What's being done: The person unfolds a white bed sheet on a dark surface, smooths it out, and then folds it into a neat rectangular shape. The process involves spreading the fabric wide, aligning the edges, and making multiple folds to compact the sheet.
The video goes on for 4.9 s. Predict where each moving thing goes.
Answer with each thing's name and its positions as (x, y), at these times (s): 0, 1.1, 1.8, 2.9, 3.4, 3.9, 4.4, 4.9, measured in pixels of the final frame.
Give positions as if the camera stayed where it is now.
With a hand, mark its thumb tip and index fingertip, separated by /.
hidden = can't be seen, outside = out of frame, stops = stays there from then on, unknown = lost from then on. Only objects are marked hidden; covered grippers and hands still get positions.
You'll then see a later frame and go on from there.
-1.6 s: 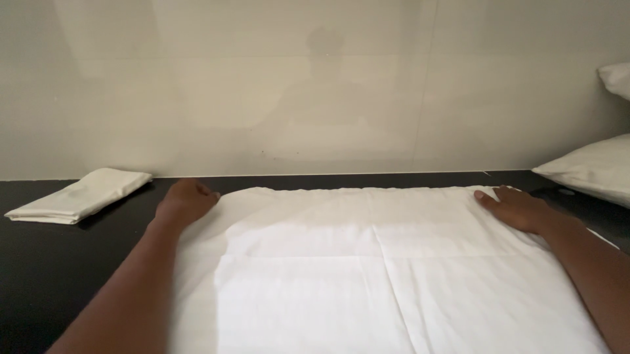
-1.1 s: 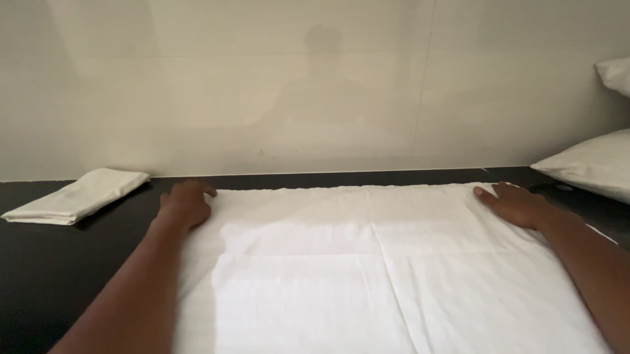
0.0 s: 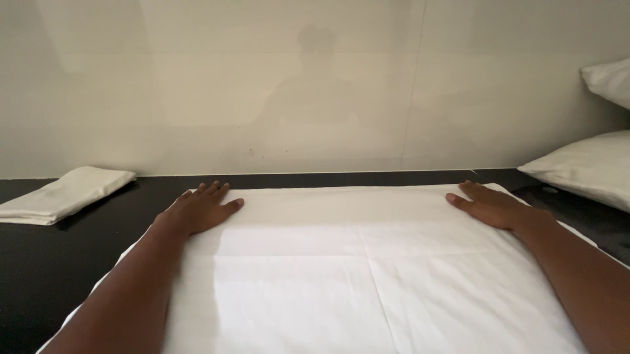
left hand: (240, 203)/(224, 184) (237, 196)/(218, 178) (369, 202)/(364, 186) (344, 188)/(339, 168) (372, 199)/(358, 178) (373, 200)/(361, 181) (374, 199)/(362, 181) (374, 198)/(370, 181)
right hand: (450, 198)/(465, 183) (437, 193)/(455, 176) (437, 194)/(456, 177) (439, 195)/(456, 178) (439, 194)/(458, 172) (398, 198)/(406, 181) (435, 180)/(453, 162) (415, 193)/(431, 177)

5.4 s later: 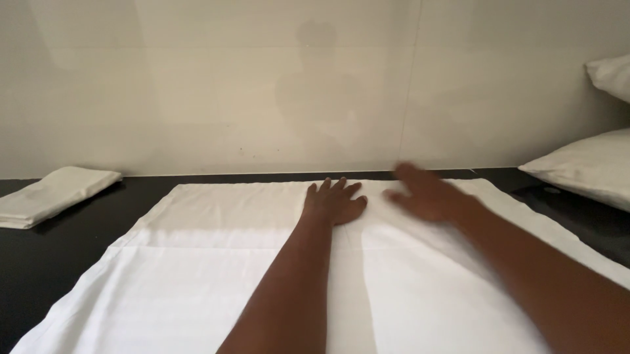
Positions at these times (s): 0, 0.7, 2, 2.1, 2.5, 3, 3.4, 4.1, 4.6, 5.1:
large white sheet: (345, 260) (345, 260) (340, 249) (338, 250) (360, 252) stops
left hand: (363, 201)/(357, 183) (294, 201)/(281, 184) (204, 203)/(189, 187) (204, 202)/(189, 187) (204, 201)/(188, 204) (207, 199)/(195, 198) (202, 200)/(190, 209) (329, 239)/(317, 217) (171, 244)/(163, 221) (205, 253)/(191, 232)
right hand: (389, 194)/(399, 167) (381, 204)/(392, 182) (373, 198)/(386, 179) (373, 198)/(387, 179) (363, 192)/(387, 187) (363, 226)/(382, 203) (363, 227)/(382, 203) (369, 225)/(387, 202) stops

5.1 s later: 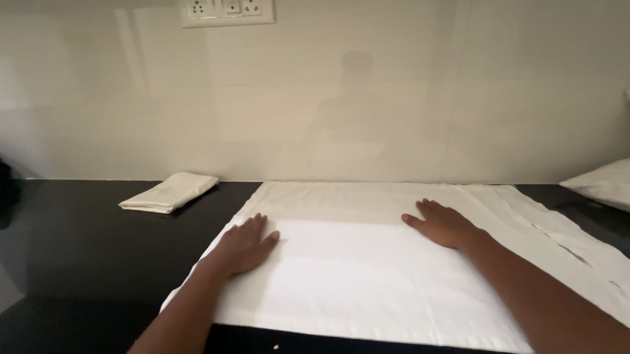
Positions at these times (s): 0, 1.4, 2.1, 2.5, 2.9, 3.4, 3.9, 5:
left hand: (275, 232)/(261, 217) (207, 260)/(199, 239) (308, 255)/(308, 236) (234, 249)/(237, 233) (261, 238)/(240, 223) (373, 222)/(360, 214) (367, 222)/(361, 208) (365, 220)/(369, 210)
right hand: (405, 219)/(421, 202) (404, 215)/(420, 201) (405, 216)/(420, 201) (402, 217)/(417, 202) (401, 216)/(417, 201) (399, 216)/(415, 200) (415, 215)/(431, 201) (551, 213)/(553, 221)

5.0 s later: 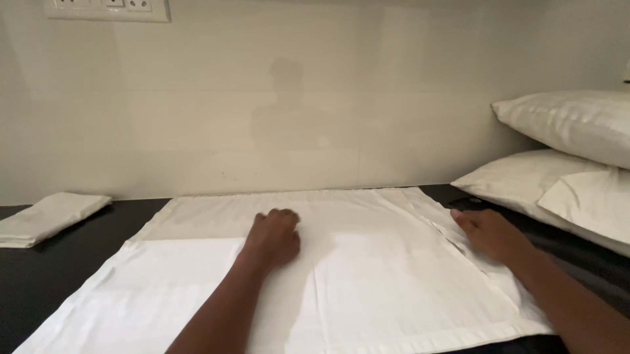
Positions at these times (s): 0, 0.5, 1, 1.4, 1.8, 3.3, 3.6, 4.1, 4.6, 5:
left hand: (290, 236)/(294, 224) (418, 310)/(403, 294) (422, 334)/(415, 328) (414, 290)/(410, 292) (409, 288)/(408, 291) (378, 285)/(382, 288) (379, 286)/(379, 292) (377, 285)/(379, 291) (370, 284)/(368, 277) (280, 285)/(286, 278)
right hand: (454, 215)/(457, 222) (447, 223)/(462, 231) (440, 232)/(465, 246) (435, 295)/(428, 285) (427, 302)/(427, 292) (492, 256)/(459, 246) (507, 256)/(483, 252) (505, 244)/(499, 241) (455, 233)/(484, 246) (449, 225)/(475, 243)

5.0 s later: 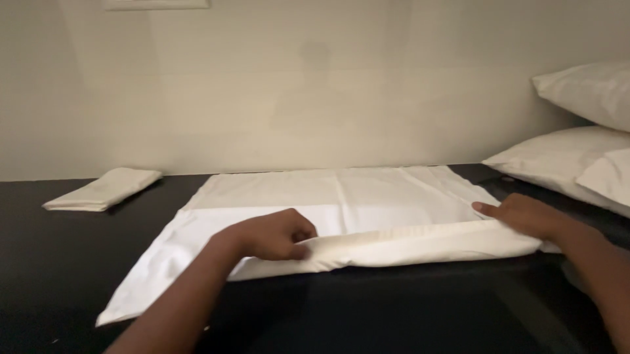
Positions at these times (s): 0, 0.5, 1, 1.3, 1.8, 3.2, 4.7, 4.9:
left hand: (305, 255)/(310, 250) (167, 262)/(175, 256) (157, 224)/(160, 226) (167, 199)/(161, 203) (171, 222)/(160, 221) (155, 208)/(147, 214) (156, 235)/(147, 240) (158, 233)/(149, 235)
right hand: (477, 207)/(504, 227) (503, 226)/(531, 231) (538, 224)/(533, 219) (528, 199)/(527, 201) (529, 217)/(530, 215) (519, 205)/(525, 208) (519, 225)/(529, 226) (524, 220)/(531, 220)

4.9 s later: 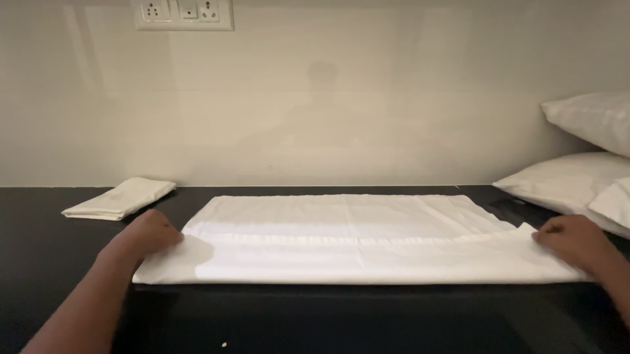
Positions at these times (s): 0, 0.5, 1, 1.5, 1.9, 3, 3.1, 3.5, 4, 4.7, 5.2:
large white sheet: (357, 241) (361, 241) (356, 239) (357, 241) (357, 248) (358, 252) (359, 255) (359, 254) (359, 251) (362, 264) (362, 255)
left hand: (182, 239)/(173, 240) (177, 229)/(174, 229) (180, 229)/(175, 228) (179, 232)/(173, 234) (177, 245)/(168, 242) (179, 238)/(167, 240) (176, 242)/(165, 240) (179, 241)/(170, 236) (178, 230)/(172, 228) (176, 244)/(168, 244) (175, 216)/(169, 214)
right hand: (535, 238)/(542, 239) (546, 242)/(548, 243) (528, 236)/(540, 236) (532, 240)/(543, 240) (532, 243)/(542, 246) (535, 243)/(547, 245) (538, 246)/(550, 247) (534, 240)/(541, 241) (527, 232)/(534, 233) (540, 246)/(546, 247) (532, 218)/(539, 222)

